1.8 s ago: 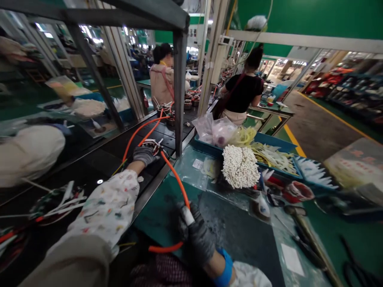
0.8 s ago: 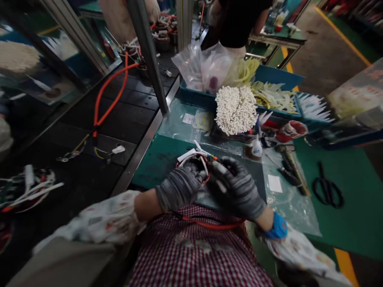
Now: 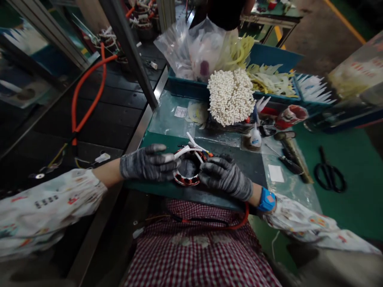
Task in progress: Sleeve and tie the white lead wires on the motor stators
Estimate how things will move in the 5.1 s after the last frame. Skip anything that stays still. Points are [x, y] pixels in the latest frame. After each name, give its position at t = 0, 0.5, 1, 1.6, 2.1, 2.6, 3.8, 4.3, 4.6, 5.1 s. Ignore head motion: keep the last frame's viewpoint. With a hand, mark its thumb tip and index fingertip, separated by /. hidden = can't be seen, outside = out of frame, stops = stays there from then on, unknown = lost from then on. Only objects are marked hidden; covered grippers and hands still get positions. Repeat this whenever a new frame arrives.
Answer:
motor stator with orange cable: [188, 167] [189, 167] [190, 167] [196, 166] [199, 170] [194, 165] [188, 166] [190, 166] stops
left hand: [169, 173]/[175, 180] [211, 152]/[216, 149] [210, 150]/[212, 147] [215, 167]/[219, 167] [218, 192]/[216, 168] [212, 193]/[212, 169] [204, 115]/[204, 111] [181, 132]/[181, 129] [193, 178]/[193, 174] [185, 171]/[192, 173]
right hand: [204, 179]/[196, 181] [231, 173]/[225, 166] [212, 174]/[211, 163] [221, 194]/[216, 181] [220, 189]/[223, 184] [226, 163]/[221, 161] [205, 171]/[201, 168] [220, 163]/[214, 158] [229, 158]/[221, 148] [231, 157]/[222, 152]

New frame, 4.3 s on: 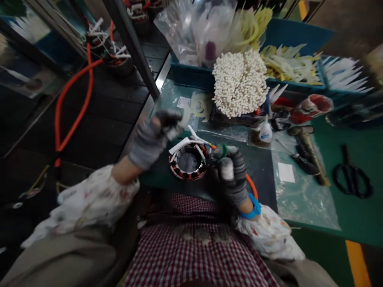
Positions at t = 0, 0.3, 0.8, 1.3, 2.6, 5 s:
motor stator with orange cable: [189, 160] [192, 161] [193, 161] [186, 159] [184, 179] [201, 173]
left hand: [181, 124]/[182, 121] [192, 172]/[192, 169] [185, 165]/[192, 168] [178, 175]/[187, 173] [181, 202]/[185, 167] [206, 187]/[197, 157]
right hand: [221, 159]/[215, 152] [231, 153]/[224, 142] [233, 152]/[224, 146] [189, 176]/[182, 167] [181, 200]/[171, 196] unknown

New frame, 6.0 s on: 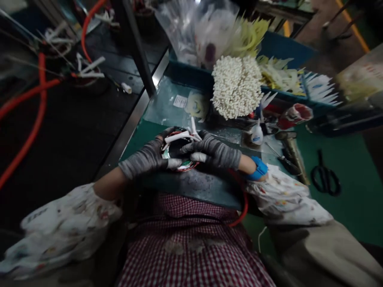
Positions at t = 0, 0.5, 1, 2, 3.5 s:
white zip tie: hidden hidden hidden [198, 176] [191, 158]
left hand: [184, 161]/[177, 127] [182, 164]/[183, 160] [168, 168]/[182, 163] [187, 167]/[184, 164] [187, 165]/[186, 161]
right hand: [189, 158]/[181, 155] [232, 124]/[237, 122] [232, 122]/[242, 119] [214, 184]/[206, 189] [187, 188]/[183, 179]

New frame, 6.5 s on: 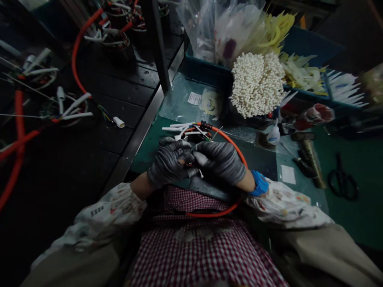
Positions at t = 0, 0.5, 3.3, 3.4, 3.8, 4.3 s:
motor stator with orange cable: [191, 147] [192, 148] hidden hidden [220, 163] [224, 153]
small white glue bottle: [274, 135] [274, 135] [219, 193] [220, 192] [240, 182] [241, 167]
white zip tie: [215, 134] [215, 134] hidden hidden [244, 169] hidden
white zip tie: [200, 171] [201, 165] hidden hidden [224, 195] [231, 189]
right hand: [196, 151]/[193, 151] [201, 157]/[198, 155] [210, 193]/[209, 190] [211, 193]/[209, 187] [225, 182]/[227, 169] [235, 165]/[236, 160]

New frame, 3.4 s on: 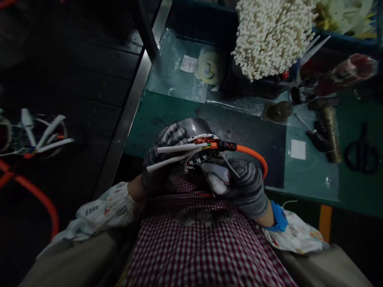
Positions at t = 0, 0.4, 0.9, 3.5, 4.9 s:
motor stator with orange cable: hidden [217, 140] [223, 129] hidden [209, 140]
small white glue bottle: [218, 171] [241, 160] [243, 143] hidden hidden
white zip tie: hidden [243, 144] hidden hidden [227, 175]
white zip tie: hidden [220, 174] [230, 168] hidden [190, 175]
right hand: [208, 172]/[206, 166] [224, 161]/[225, 147] [235, 142]/[237, 136] [309, 134]/[295, 127] [313, 101]/[317, 94]

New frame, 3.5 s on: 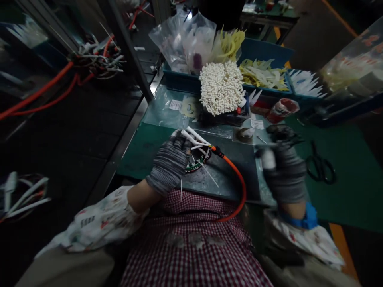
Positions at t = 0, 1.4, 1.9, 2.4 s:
motor stator with orange cable: hidden [191, 158] [182, 158] [189, 157]
white zip tie: hidden [204, 184] [191, 190] [205, 187]
white zip tie: hidden [174, 190] [165, 187] [177, 192]
right hand: [258, 148]/[250, 144] [254, 127]/[256, 122] unknown

